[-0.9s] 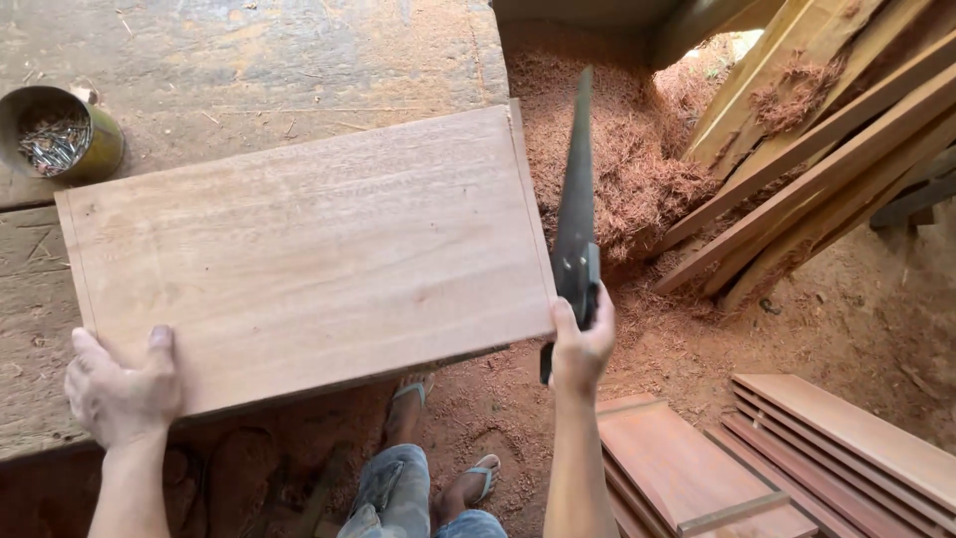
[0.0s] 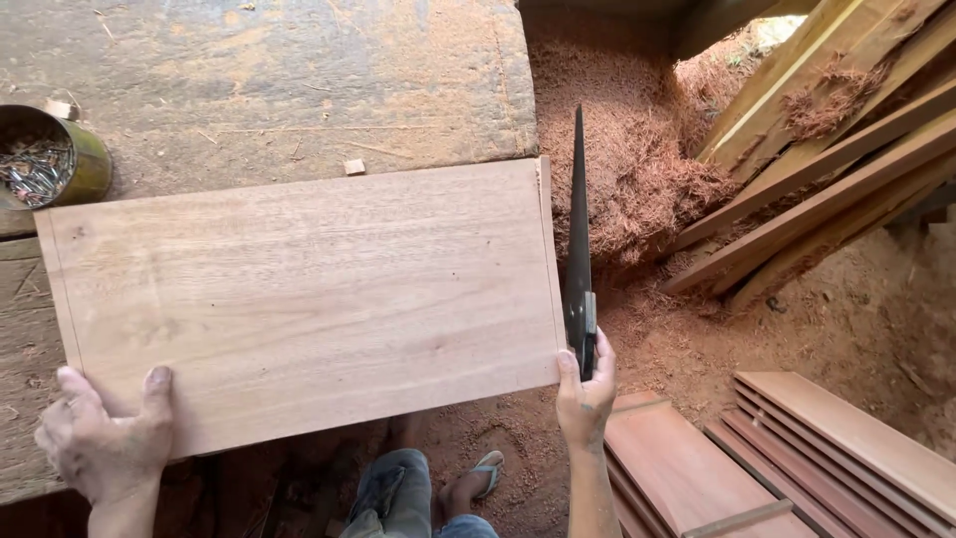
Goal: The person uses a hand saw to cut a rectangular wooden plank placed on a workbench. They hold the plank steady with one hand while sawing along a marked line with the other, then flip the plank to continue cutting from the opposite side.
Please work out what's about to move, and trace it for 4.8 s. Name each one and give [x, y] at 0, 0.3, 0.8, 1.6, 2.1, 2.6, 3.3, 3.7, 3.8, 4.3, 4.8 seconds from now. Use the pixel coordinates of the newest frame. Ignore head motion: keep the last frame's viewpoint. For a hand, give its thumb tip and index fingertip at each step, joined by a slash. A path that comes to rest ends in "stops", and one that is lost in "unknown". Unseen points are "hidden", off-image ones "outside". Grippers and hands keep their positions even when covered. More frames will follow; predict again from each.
wide light wooden plank: [303, 303] [309, 357] [301, 341] [336, 329] [355, 325] stops
hand saw with black handle: [580, 257] [578, 302] [590, 282] [589, 343] [572, 370] [575, 368] [575, 377] [589, 395] [580, 377] [567, 378] [562, 323]
left hand: [166, 386]/[68, 393] [162, 433]/[67, 442] [157, 427]/[61, 436] [516, 286]/[472, 236] [517, 280]/[472, 229] [518, 270]/[470, 218] [517, 267]/[468, 215] [515, 265]/[468, 212] [515, 263]/[466, 209] [530, 273]/[467, 211] [527, 274]/[465, 218]
right hand: [567, 354]/[592, 331] [568, 397]/[593, 375] [567, 380]/[591, 359] [620, 505]/[632, 460] [601, 516]/[608, 472] [602, 511]/[608, 470] [609, 535]/[616, 493] outside/[626, 518] outside/[624, 510] outside/[619, 507] [595, 450]/[596, 408]

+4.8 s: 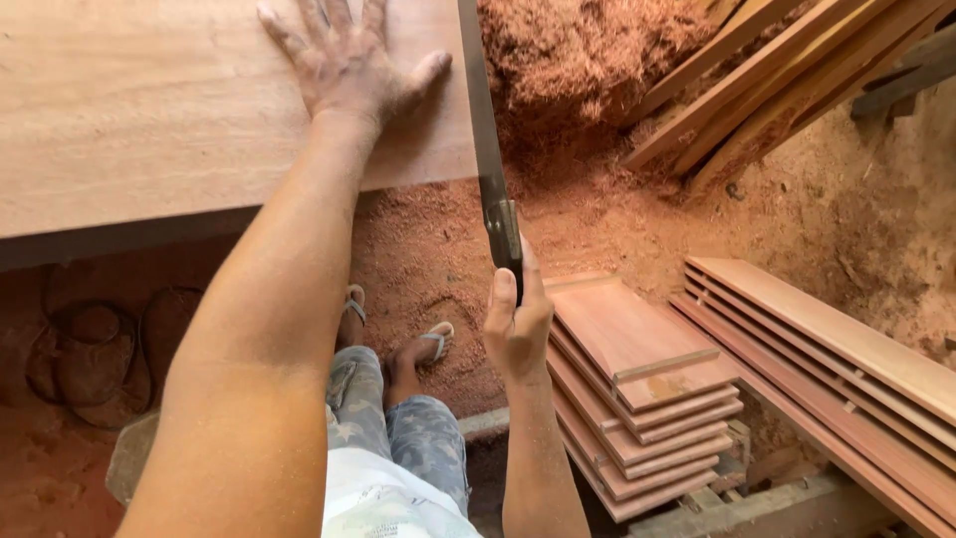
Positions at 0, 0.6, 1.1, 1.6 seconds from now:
hand saw with black handle: [482, 120] [483, 101] [484, 85] [490, 186]
right hand: [506, 278]/[517, 237] [505, 258]/[515, 216] [504, 241]/[515, 203] [511, 349]/[524, 308]

